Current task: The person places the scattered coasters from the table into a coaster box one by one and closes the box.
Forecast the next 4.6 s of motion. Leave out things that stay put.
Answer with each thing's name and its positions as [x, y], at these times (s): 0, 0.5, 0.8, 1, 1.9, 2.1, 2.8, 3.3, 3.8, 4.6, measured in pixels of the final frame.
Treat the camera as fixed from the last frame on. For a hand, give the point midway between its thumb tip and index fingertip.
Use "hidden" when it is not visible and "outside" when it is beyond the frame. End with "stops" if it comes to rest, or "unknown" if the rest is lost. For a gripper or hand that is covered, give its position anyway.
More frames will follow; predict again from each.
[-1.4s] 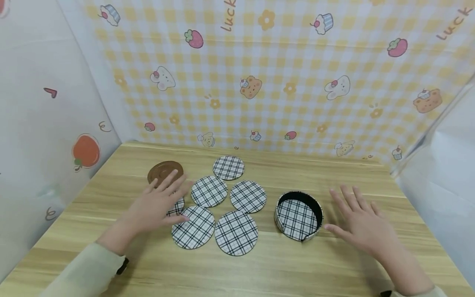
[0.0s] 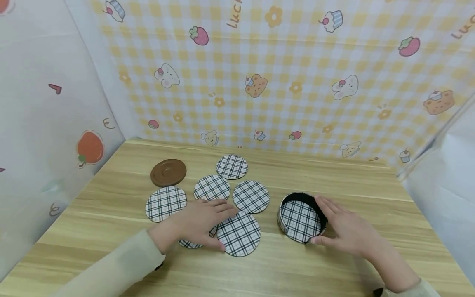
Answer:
black and white plaid coaster: [239, 233] [240, 235] [240, 235] [240, 234] [246, 228] [250, 227] [269, 218] [282, 216] [296, 214] [305, 215]
left hand: [230, 230] [240, 236] [242, 238] [241, 237] [245, 231] [250, 229] [267, 222] [281, 220] [293, 218] [304, 219]

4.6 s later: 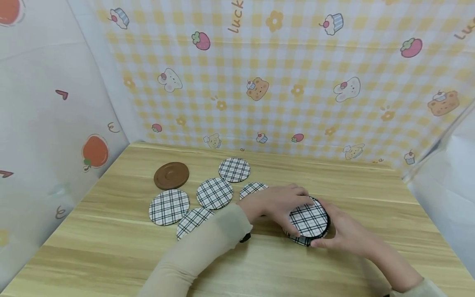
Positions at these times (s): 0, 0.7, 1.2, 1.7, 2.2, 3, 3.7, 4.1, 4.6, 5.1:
black and white plaid coaster: [257, 197] [257, 197] [257, 197] [258, 200] [258, 200] [259, 202] [259, 203] [260, 204] [263, 202] [274, 203]
left hand: [307, 222] [306, 220] [278, 202] [263, 200] [259, 200] [259, 202] [259, 205] [259, 205] [261, 204] [271, 204]

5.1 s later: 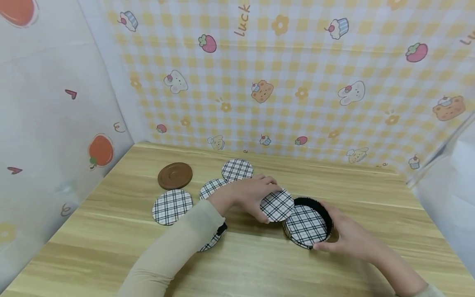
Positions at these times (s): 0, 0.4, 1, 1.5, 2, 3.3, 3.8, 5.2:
black and white plaid coaster: [277, 205] [288, 207] [304, 215] [309, 219] [313, 221] [305, 224] stops
left hand: [274, 206] [286, 208] [301, 217] [309, 222] [311, 224] [261, 204] [216, 207] [201, 233]

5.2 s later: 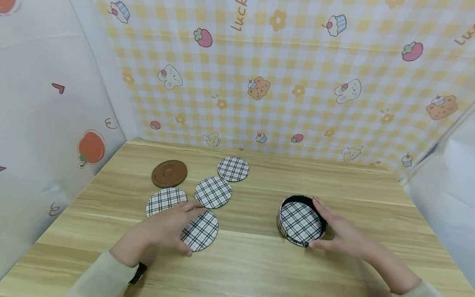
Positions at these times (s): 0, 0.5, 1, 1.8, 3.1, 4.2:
black and white plaid coaster: [197, 230] [198, 232] [201, 230] [215, 225] [258, 215] [296, 221]
left hand: [196, 232] [197, 234] [199, 235] [212, 230] [256, 219] [291, 223]

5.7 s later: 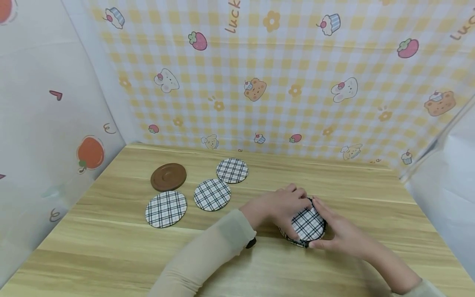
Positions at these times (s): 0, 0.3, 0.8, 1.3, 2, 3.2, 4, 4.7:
black and white plaid coaster: [212, 195] [212, 195] [212, 195] [212, 195] [212, 195] [214, 197] [218, 197] [226, 202]
left hand: [306, 225] [303, 222] [276, 207] [233, 189] [219, 188] [215, 197] [218, 198] [225, 204]

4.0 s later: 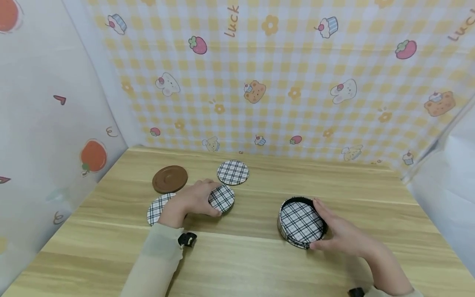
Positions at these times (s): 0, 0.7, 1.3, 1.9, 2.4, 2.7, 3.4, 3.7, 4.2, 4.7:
black and white plaid coaster: [218, 199] [227, 204] [240, 206] [256, 209] [275, 213] [290, 214] [302, 218] stops
left hand: [219, 200] [225, 205] [238, 209] [255, 210] [273, 215] [287, 218] [302, 221] [304, 224] [308, 225] [301, 219]

